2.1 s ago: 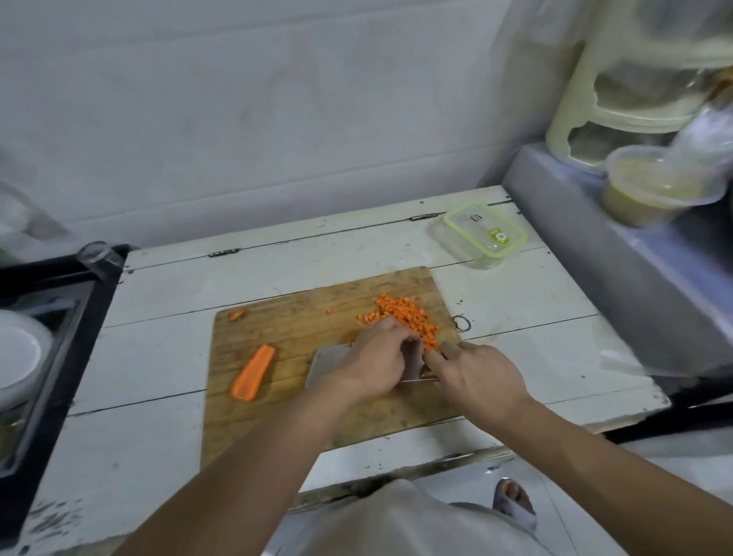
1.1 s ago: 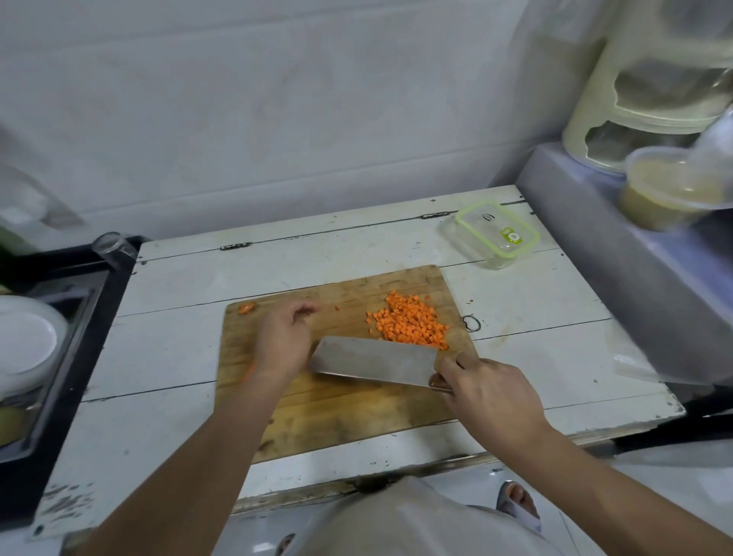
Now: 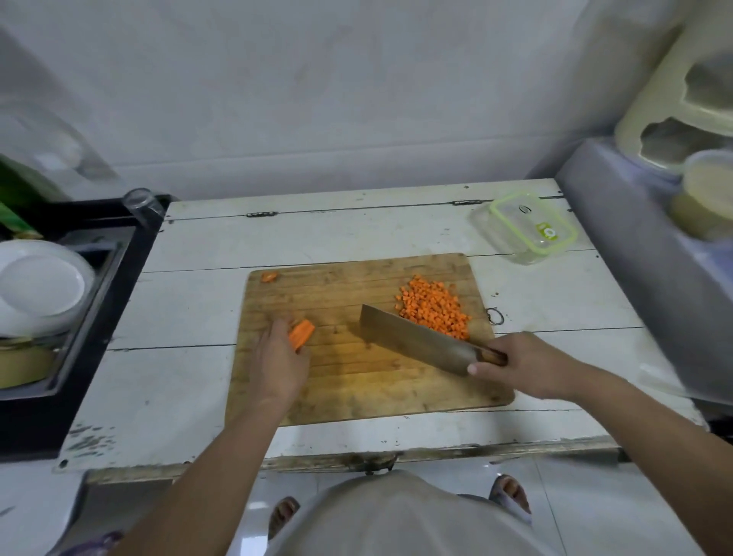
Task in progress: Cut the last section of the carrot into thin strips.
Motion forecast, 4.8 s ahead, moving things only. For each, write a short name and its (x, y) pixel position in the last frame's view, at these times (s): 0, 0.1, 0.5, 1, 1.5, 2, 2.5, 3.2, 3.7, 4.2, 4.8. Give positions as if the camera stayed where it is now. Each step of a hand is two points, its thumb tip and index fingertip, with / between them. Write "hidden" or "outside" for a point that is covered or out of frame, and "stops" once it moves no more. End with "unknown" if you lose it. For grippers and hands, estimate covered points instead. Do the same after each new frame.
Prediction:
steel cleaver with wooden handle: (429, 345) (429, 336) (432, 297) (428, 328) (406, 331) (372, 351) (368, 357) (375, 352) (377, 353) (388, 345) (382, 337)
carrot section: (297, 338) (299, 342) (301, 345) (300, 354) (318, 362) (340, 360) (339, 359) (341, 356) (342, 354) stops
left hand: (302, 347)/(294, 316) (303, 351)/(295, 320) (307, 347)/(298, 325) (305, 359)/(291, 350) (329, 365)/(318, 358) (356, 388)/(349, 367) (355, 379)/(349, 372) (355, 379)/(348, 376) (355, 381)/(352, 376) stops
right hand: (470, 369)/(503, 374) (472, 355)/(505, 358) (454, 319)/(479, 340) (440, 355)/(448, 372) (417, 359)/(423, 371) (402, 379)/(416, 392) (398, 384)/(415, 396) (405, 383)/(420, 397) (406, 383)/(425, 397) (416, 372)/(430, 389) (410, 371)/(423, 387)

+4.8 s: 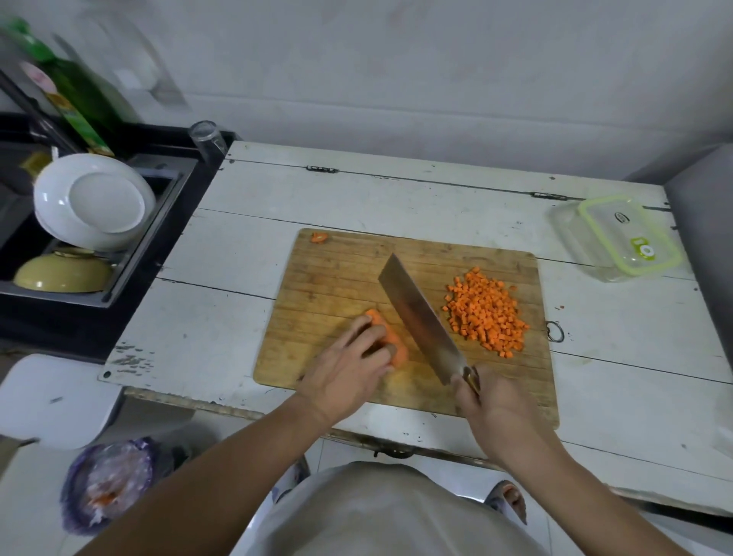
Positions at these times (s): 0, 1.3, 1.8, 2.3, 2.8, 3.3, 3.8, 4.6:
steel cleaver with wooden handle: (429, 330) (402, 330) (412, 315) (411, 347) (412, 350) (406, 343) (404, 321) (405, 355)
right hand: (453, 374)/(464, 394) (423, 369)/(439, 385) (427, 354)/(442, 367) (432, 387)/(449, 404) (435, 391)/(455, 409) (427, 385)/(443, 398) (421, 360)/(435, 370) (427, 397)/(443, 411)

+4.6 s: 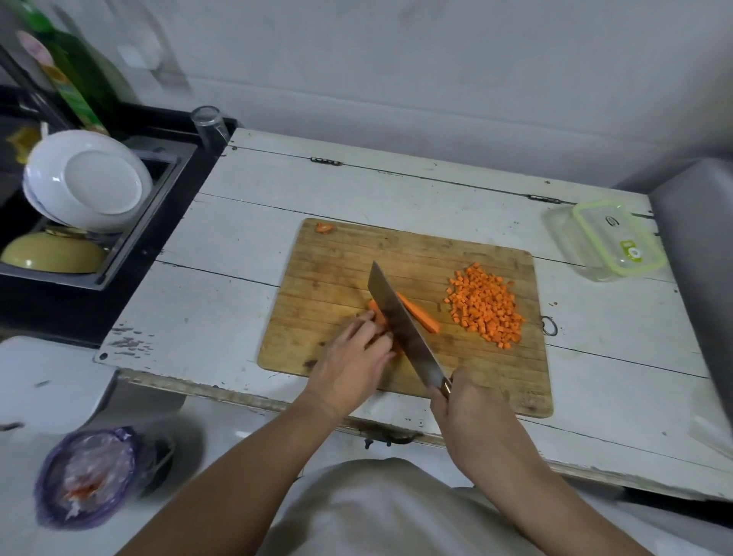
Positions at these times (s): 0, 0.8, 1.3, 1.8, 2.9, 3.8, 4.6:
steel cleaver with wooden handle: (415, 340) (408, 339) (400, 309) (430, 308) (411, 338) (396, 354) (385, 344)
carrot section: (383, 321) (380, 318) (382, 323) (368, 354) (375, 343) (376, 347) (368, 339)
left hand: (387, 351)/(388, 343) (384, 360)/(391, 345) (386, 354)/(387, 347) (368, 329)/(369, 350) (366, 338)/(373, 346) (372, 373)/(370, 344) (371, 377)/(372, 348)
right hand: (436, 381)/(451, 394) (427, 383)/(442, 396) (414, 344)/(428, 354) (441, 346)/(451, 359) (432, 373)/(448, 387) (416, 398)/(435, 415) (407, 386)/(424, 399)

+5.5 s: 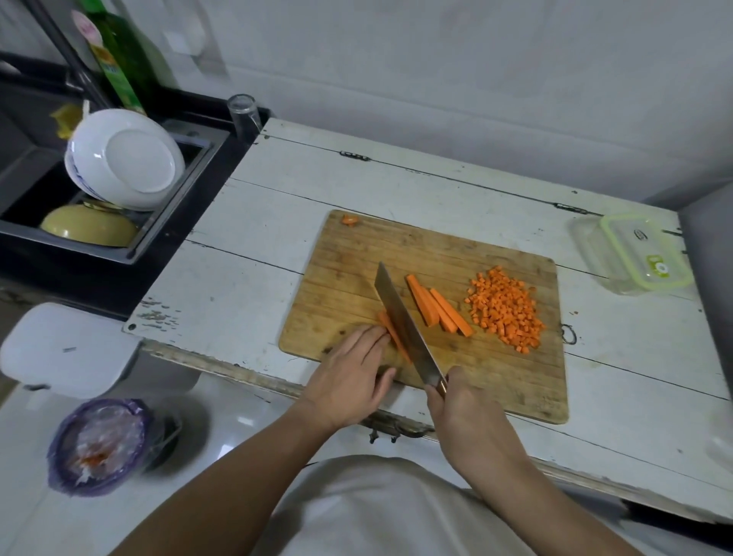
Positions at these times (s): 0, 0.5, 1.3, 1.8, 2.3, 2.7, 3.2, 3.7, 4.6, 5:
steel cleaver with wooden handle: (415, 340) (416, 333) (413, 344) (414, 329) (503, 305) (482, 317) (478, 312) (479, 306) (447, 316) (427, 333)
thin carrot strip: hidden hidden hidden hidden (395, 340) (397, 345) (381, 330) (372, 330) (355, 318) (361, 320)
left hand: (391, 365)/(385, 334) (391, 362)/(385, 326) (390, 358)/(387, 329) (390, 354)/(389, 326) (388, 312)/(417, 299) (393, 323)/(390, 313) (361, 324)/(362, 326) (341, 287)/(343, 275) (344, 333)/(336, 329) (348, 327)/(347, 325)
right hand: (428, 381)/(444, 396) (436, 376)/(452, 391) (434, 386)/(449, 398) (431, 366)/(442, 379) (510, 344)/(528, 366) (493, 358)/(507, 381) (489, 348)/(504, 374) (487, 342)/(497, 364) (459, 354)/(468, 375) (436, 371)/(450, 395)

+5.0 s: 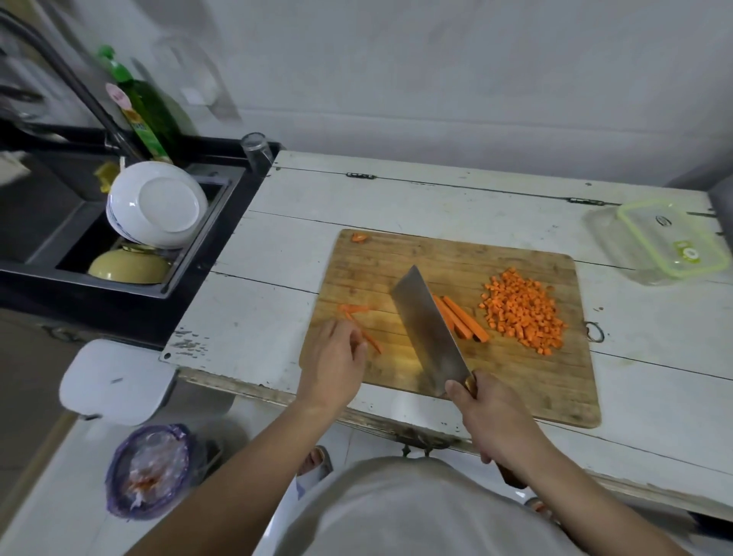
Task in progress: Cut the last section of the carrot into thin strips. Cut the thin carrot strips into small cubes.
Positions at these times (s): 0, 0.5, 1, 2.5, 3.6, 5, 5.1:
steel cleaver with wooden handle: (439, 342) (449, 326) (538, 287) (552, 297) (522, 321) (465, 316) (470, 317)
flat carrot slice: (443, 315) (443, 318) (443, 320) (360, 258) stops
flat carrot slice: (456, 320) (456, 321) (456, 322) (380, 256) stops
long carrot strip: (424, 346) (424, 346) (424, 346) hidden (469, 347) (476, 346) (469, 344)
thin carrot strip: (364, 334) (348, 321) stops
left hand: (362, 341)/(361, 340) (356, 347)/(371, 341) (436, 313)/(467, 295) (423, 336)/(423, 322) (434, 336)/(455, 332) (464, 370)/(464, 341) (464, 369)/(463, 342)
right hand: (451, 379)/(467, 402) (460, 361)/(468, 377) (538, 326)/(542, 349) (548, 332)/(551, 351) (538, 355)/(548, 382) (488, 351)/(505, 365) (492, 351)/(507, 365)

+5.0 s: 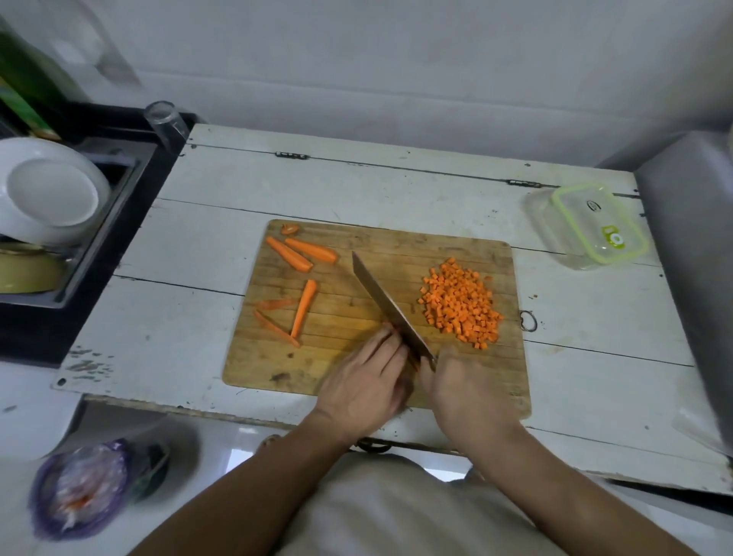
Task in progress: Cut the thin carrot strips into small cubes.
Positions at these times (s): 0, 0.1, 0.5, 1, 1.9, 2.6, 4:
steel cleaver with wooden handle: (400, 319) (404, 319) (424, 347) (436, 366) (430, 349) (501, 324) (493, 307)
left hand: (401, 372)/(402, 340) (400, 372)/(400, 343) (399, 371)/(397, 342) (400, 371)/(395, 342) (403, 374)/(400, 344) (387, 334)/(430, 308) (381, 301)/(374, 312)
right hand: (422, 356)/(440, 368) (427, 355)/(442, 367) (449, 386)/(465, 407) (460, 406)/(479, 430) (451, 384)/(467, 403) (516, 359)/(516, 387) (498, 349)/(505, 376)

